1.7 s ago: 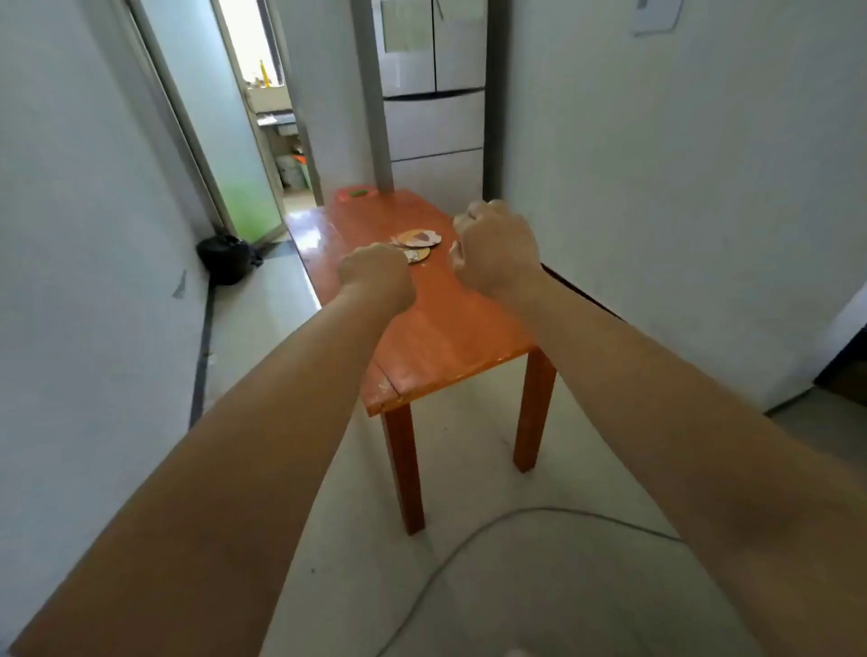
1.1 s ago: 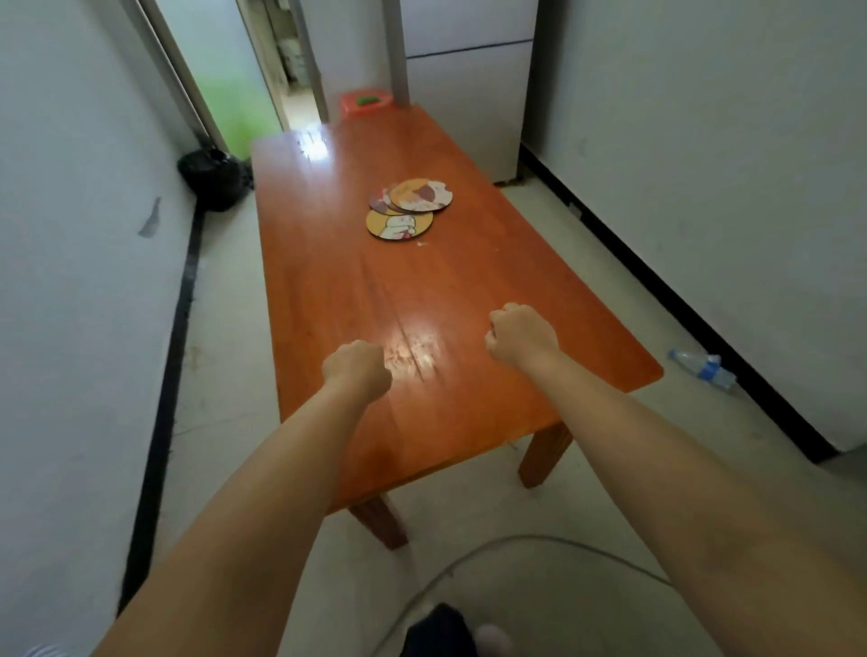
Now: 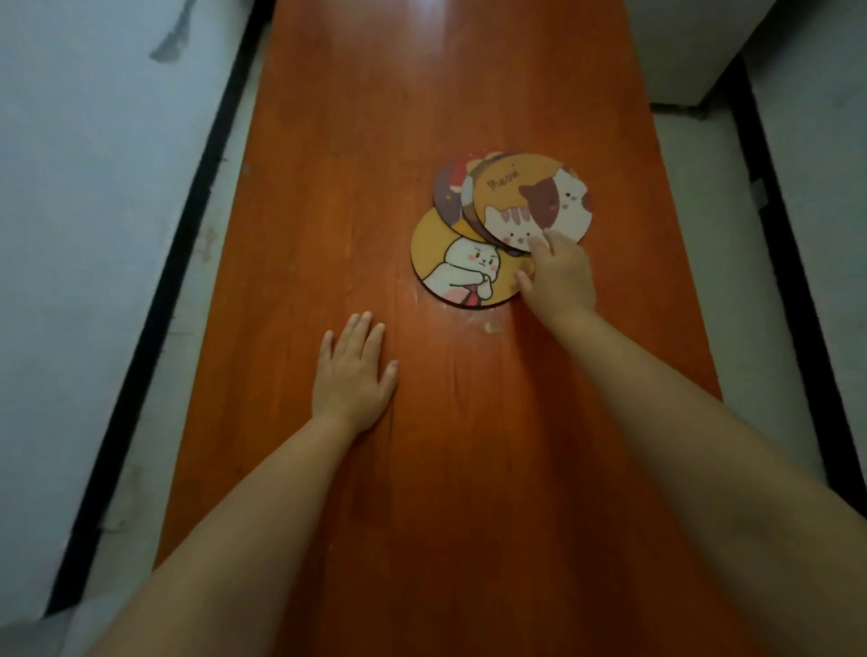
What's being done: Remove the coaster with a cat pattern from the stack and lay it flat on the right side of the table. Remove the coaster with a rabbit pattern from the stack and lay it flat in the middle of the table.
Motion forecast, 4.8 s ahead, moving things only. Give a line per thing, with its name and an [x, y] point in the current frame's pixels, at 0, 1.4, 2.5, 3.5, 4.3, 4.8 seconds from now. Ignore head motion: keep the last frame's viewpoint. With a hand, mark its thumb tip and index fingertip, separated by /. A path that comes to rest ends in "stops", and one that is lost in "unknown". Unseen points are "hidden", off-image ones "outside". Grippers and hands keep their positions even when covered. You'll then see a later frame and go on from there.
orange cat coaster: [531, 202] [440, 573] outside outside stops
left hand: [394, 357]/[376, 319] [377, 564]/[380, 540] [367, 655]/[362, 621] [63, 527]/[82, 498] [227, 272]/[245, 264] [326, 238]/[358, 202]
right hand: [522, 268]/[535, 238] [436, 654]/outside outside [202, 527]/[231, 482] [362, 319]/[389, 317] [429, 279]/[436, 283]

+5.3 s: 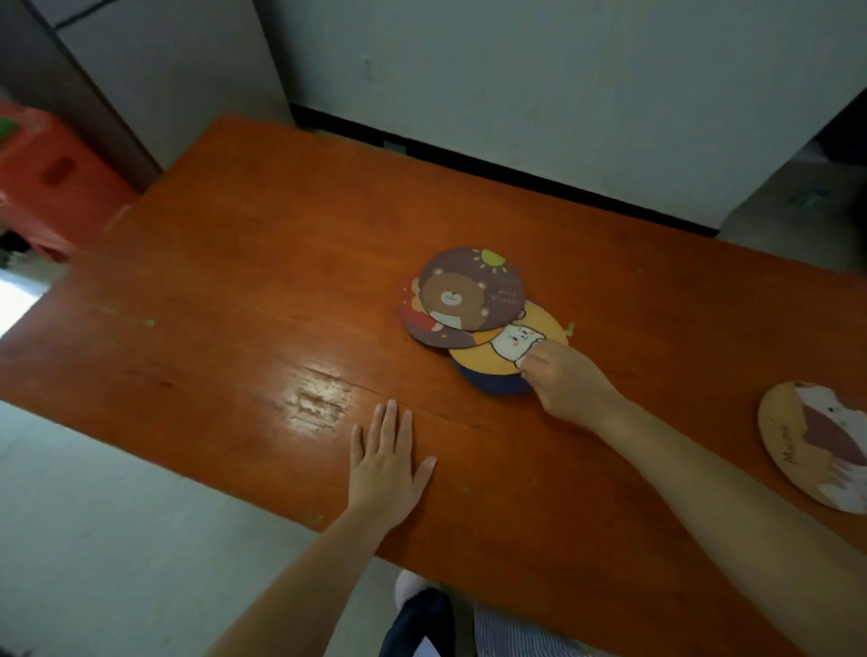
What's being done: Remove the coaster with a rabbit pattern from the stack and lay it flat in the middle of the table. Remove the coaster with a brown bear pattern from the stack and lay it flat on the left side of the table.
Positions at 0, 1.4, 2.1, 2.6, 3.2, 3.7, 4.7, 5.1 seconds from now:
yellow rabbit coaster: [511, 340] [626, 536] [608, 521] [621, 521] stops
brown bear coaster: [471, 289] [471, 289] [471, 289] [471, 289] [489, 324] [435, 321] [298, 397] [292, 403]
left hand: [432, 450]/[401, 402] [554, 493]/[560, 486] [541, 484]/[546, 484] [510, 473]/[500, 460] [318, 390]/[310, 358] [308, 383]/[310, 346] [255, 380]/[248, 376] [255, 371]/[241, 383]
right hand: [533, 377]/[533, 380] [708, 532]/[702, 535] [686, 517]/[683, 515] [621, 473]/[625, 460] [460, 358]/[470, 337] [424, 368]/[416, 362] [342, 412]/[371, 393] [352, 405]/[360, 412]

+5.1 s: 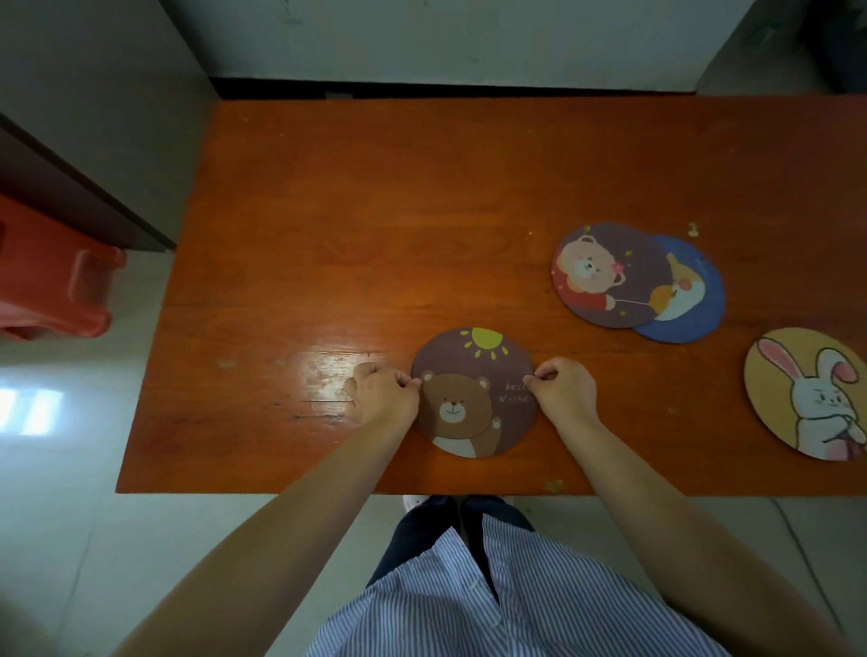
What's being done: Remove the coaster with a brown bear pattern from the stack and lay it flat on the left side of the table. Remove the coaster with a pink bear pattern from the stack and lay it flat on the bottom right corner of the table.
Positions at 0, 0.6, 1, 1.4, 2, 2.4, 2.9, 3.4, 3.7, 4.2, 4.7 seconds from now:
pink bear coaster: [611, 275] [611, 275] [612, 274] [612, 273] [397, 306] [249, 337] [251, 321] [247, 316] [240, 266] [253, 260] [262, 259]
left hand: [415, 374]/[414, 390] [405, 385]/[404, 400] [426, 374]/[409, 342] [470, 389]/[456, 347] [276, 393]/[261, 356] [164, 420]/[180, 381] [153, 290]/[171, 280] [239, 250]/[260, 241] [253, 228]/[270, 225] [279, 218]/[265, 214] [278, 219]/[267, 215]
right hand: [525, 373]/[533, 378] [517, 367]/[521, 379] [558, 320]/[572, 293] [602, 321]/[591, 314] [388, 329]/[381, 321] [234, 377]/[230, 376] [211, 329]/[216, 335] [301, 308]/[318, 313] [299, 249]/[303, 253] [269, 290]/[303, 307] [290, 300]/[303, 300]

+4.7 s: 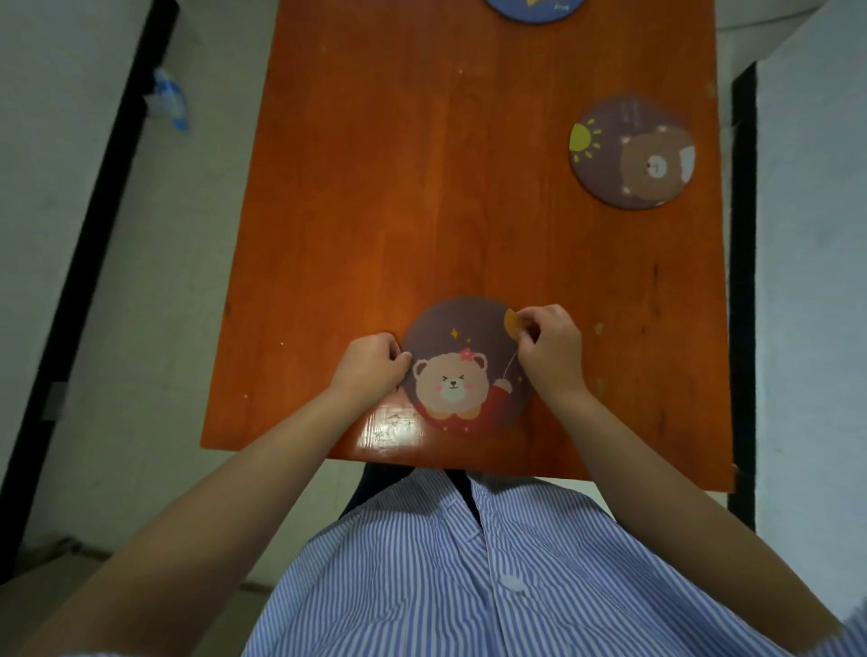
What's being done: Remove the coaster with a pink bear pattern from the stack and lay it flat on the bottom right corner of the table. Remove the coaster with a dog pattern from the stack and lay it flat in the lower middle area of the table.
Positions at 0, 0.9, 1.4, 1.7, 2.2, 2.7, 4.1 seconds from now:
blue dog coaster: [535, 5] [535, 5] [535, 5] [535, 5] [535, 5] [535, 5] [416, 74]
left hand: [408, 350]/[400, 365] [404, 344]/[384, 353] [279, 307]/[276, 264] [244, 287]/[258, 244] [295, 143]/[312, 125] outside outside
right hand: [525, 325]/[521, 315] [523, 333]/[517, 325] [342, 279]/[362, 250] [342, 274]/[373, 246] [360, 188]/[377, 199] [443, 23]/[462, 28] [420, 57]/[437, 69]

